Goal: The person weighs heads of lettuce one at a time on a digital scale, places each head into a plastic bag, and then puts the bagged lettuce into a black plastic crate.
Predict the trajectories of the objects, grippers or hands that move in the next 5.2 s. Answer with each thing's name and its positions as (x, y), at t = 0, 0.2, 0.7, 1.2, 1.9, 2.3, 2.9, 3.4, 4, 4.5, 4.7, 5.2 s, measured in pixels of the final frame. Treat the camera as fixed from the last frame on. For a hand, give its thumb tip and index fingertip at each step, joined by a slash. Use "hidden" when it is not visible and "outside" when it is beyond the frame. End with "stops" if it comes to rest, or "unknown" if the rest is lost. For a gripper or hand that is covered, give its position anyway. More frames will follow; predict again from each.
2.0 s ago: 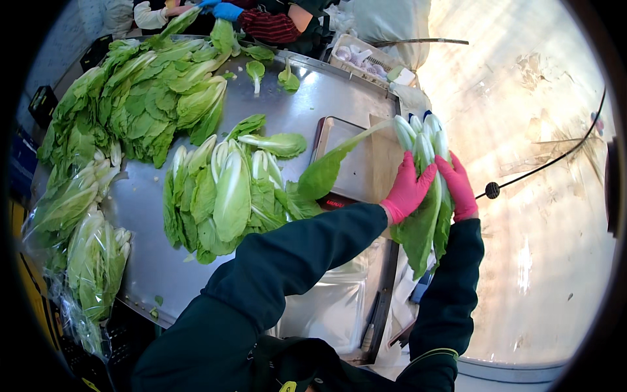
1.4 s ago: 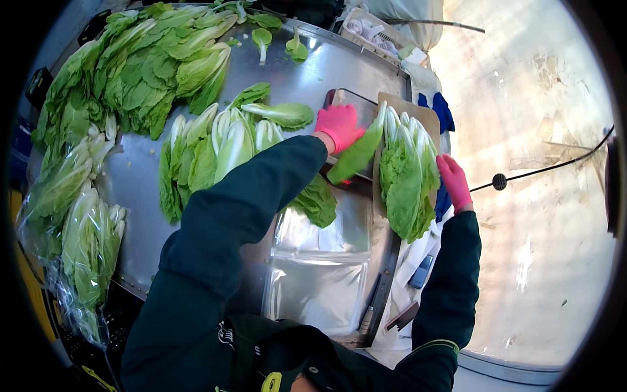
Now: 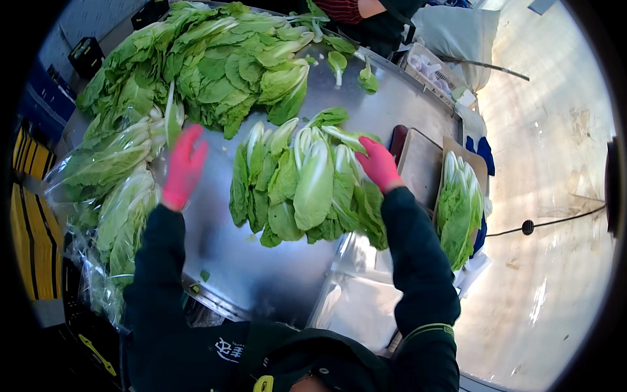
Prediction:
bunch of lettuce: (458, 208) (458, 208) (458, 208) (458, 208) (458, 208) (443, 208) (375, 269) (369, 297) outside (359, 388) (361, 376) (387, 361)
long loose lettuce leaf: (172, 120) (174, 144) stops
small lettuce head: (353, 140) (364, 144) (468, 180) (463, 216) (463, 216) hidden hidden hidden hidden hidden hidden hidden
brown wrapping sheet: (463, 186) (463, 186) (463, 186) (463, 186) (463, 186) (452, 184) (377, 242) (355, 297) (380, 386) (356, 377) (374, 346) (383, 351)
clear plastic bag: (355, 312) (355, 312) (355, 312) (355, 312) (355, 312) (355, 312) hidden hidden (358, 307) (360, 314) (369, 323) (399, 322)
left hand: (202, 146)/(198, 130) (230, 203)/(233, 193) (247, 201)/(255, 198) (291, 207)/(300, 202) (359, 228)/(361, 218) (440, 189)/(437, 190) (355, 286)/(352, 245) (359, 312)/(354, 282) (343, 330)/(345, 322) (362, 324)/(364, 320) (371, 368)/(380, 365) (370, 341)/(372, 331)
right hand: (358, 153)/(362, 139) (340, 141)/(345, 128) (466, 154)/(464, 151) (481, 213)/(486, 203) (485, 228)/(484, 228) (472, 205)/(463, 206) (378, 268)/(400, 238) (357, 324)/(389, 285) outside/(402, 391) outside/(376, 383) (357, 384)/(383, 362) (376, 375)/(397, 355)

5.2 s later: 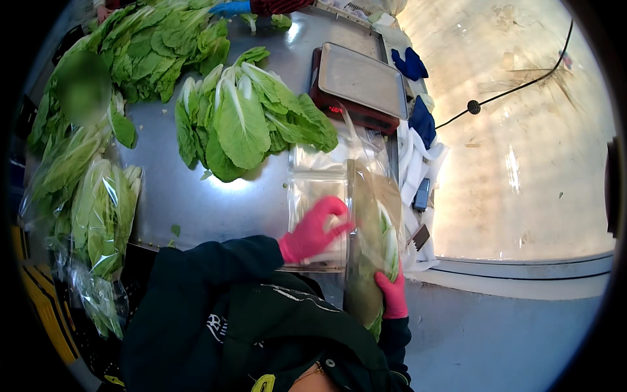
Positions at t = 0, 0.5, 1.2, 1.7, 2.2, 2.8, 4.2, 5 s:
bunch of lettuce: (382, 257) (376, 237) (321, 231) (335, 231) (289, 224) (132, 225) (137, 223) (137, 223)
brown wrapping sheet: (369, 240) (351, 222) (300, 247) (313, 267) (372, 129) (384, 95) (376, 73) (376, 73)
clear plastic bag: (370, 201) (357, 212) (304, 232) (322, 246) (298, 210) (130, 244) (134, 237) (134, 237)
bunch of lettuce: hidden hidden hidden hidden (235, 121) (235, 121) (244, 131) (228, 143)
left hand: (349, 227)/(347, 217) (348, 230)/(357, 244) (261, 254)/(262, 274) (279, 296)/(278, 176) (274, 197)/(283, 176) (123, 239)/(117, 253) (191, 64)/(195, 60) (220, 108)/(218, 105)
right hand: (377, 273)/(389, 248) (394, 228)/(408, 195) (357, 316)/(337, 223) (374, 311)/(338, 309) unknown

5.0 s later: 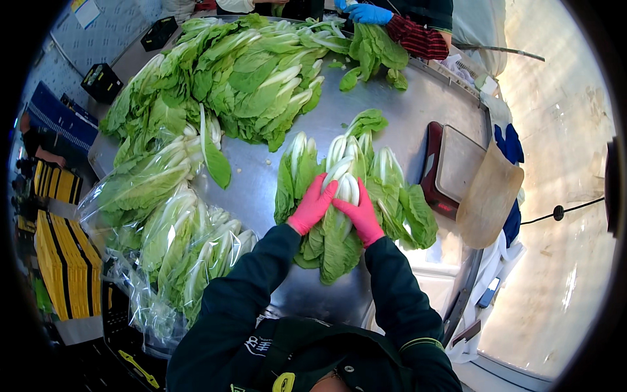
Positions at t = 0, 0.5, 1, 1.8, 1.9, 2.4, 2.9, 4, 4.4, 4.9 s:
bunch of lettuce: (335, 223) (333, 264) (319, 272) (499, 213) (489, 207) (481, 200) stops
dark-leaved lettuce head: (413, 211) (413, 211) (413, 211) (413, 211) (413, 211) (413, 211) (413, 211) (411, 230) (407, 231) (431, 254)
left hand: (334, 186)/(330, 176) (314, 247)/(313, 231) (308, 274)/(293, 256) (510, 187)/(502, 172) (498, 186)/(487, 169) (465, 225)/(461, 201) (362, 291)/(365, 290) (362, 213)/(345, 188) (375, 205)/(368, 176) (412, 203)/(420, 175)
right hand: (336, 204)/(357, 179) (329, 255)/(344, 218) (319, 276)/(339, 240) (517, 193)/(516, 181) (502, 190)/(503, 181) (508, 200)/(513, 191) (407, 264)/(416, 238) (412, 217)/(411, 209) (407, 223)/(406, 212) (435, 244)/(429, 228)

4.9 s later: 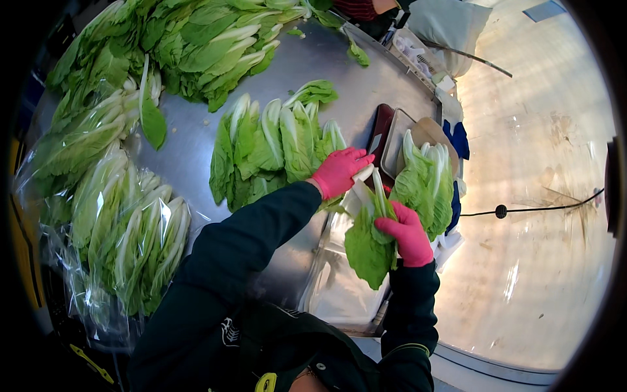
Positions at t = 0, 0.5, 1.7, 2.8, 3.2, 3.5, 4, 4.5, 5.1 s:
brown wrapping sheet: (433, 142) (433, 142) (433, 142) (433, 142) (433, 142) (433, 142) (426, 143) (412, 168) (352, 222)
bunch of lettuce: (425, 184) (425, 184) (425, 184) (425, 184) (425, 184) (425, 184) (425, 184) (407, 200) (358, 258)
dark-leaved lettuce head: (372, 233) (400, 230) (322, 217) stops
slender lettuce head: (268, 135) (268, 135) (271, 135) (428, 186) hidden hidden hidden hidden hidden
small lettuce stalk: hidden hidden (331, 114) (460, 179) (464, 183) (410, 154) hidden hidden hidden
left hand: (354, 181)/(365, 152) (351, 162)/(361, 159) (286, 116)/(279, 109) (384, 168)/(385, 161) (389, 145)/(392, 138) (420, 157)/(415, 147) (332, 145)/(322, 138) (383, 179)/(388, 173) (347, 245)/(341, 237)
right hand: (380, 224)/(374, 207) (415, 231)/(408, 212) (327, 126)/(327, 121) (449, 178)/(460, 173) (467, 192)/(467, 185) (439, 179)/(436, 161) (447, 208)/(436, 204) (418, 227)/(420, 216) (364, 258)/(371, 241)

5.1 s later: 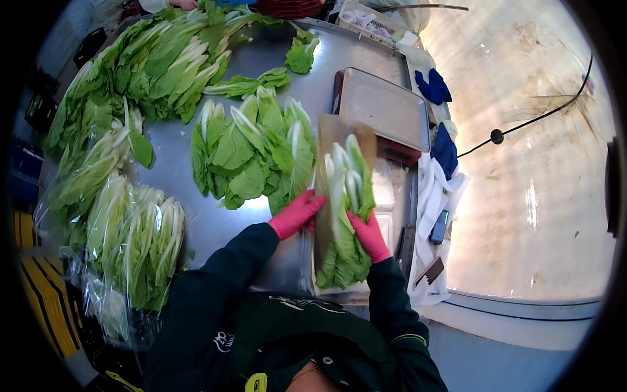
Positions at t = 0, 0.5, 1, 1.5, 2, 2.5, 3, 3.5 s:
brown wrapping sheet: (338, 186) (356, 221) (397, 323) (362, 310) (378, 285) (374, 247) (343, 236) (388, 269)
bunch of lettuce: (347, 216) (371, 237) (410, 337) (379, 323) (388, 302) (380, 273) (362, 280) (393, 279)
clear plastic bag: (347, 250) (347, 250) (346, 250) (346, 251) (386, 238) (366, 226) (362, 229) (405, 263)
left hand: (325, 201)/(324, 200) (351, 233)/(350, 223) (341, 277)/(341, 269) (359, 264)/(362, 261) (385, 286)/(389, 276) (364, 259)/(371, 260) (319, 242)/(334, 248) (344, 265)/(347, 271)
right hand: (351, 214)/(357, 196) (360, 256)/(370, 228) (394, 358)/(418, 329) (369, 343)/(387, 315) (376, 311)/(396, 287) (383, 262)/(399, 241) (408, 267)/(416, 246) (480, 262)/(485, 248)

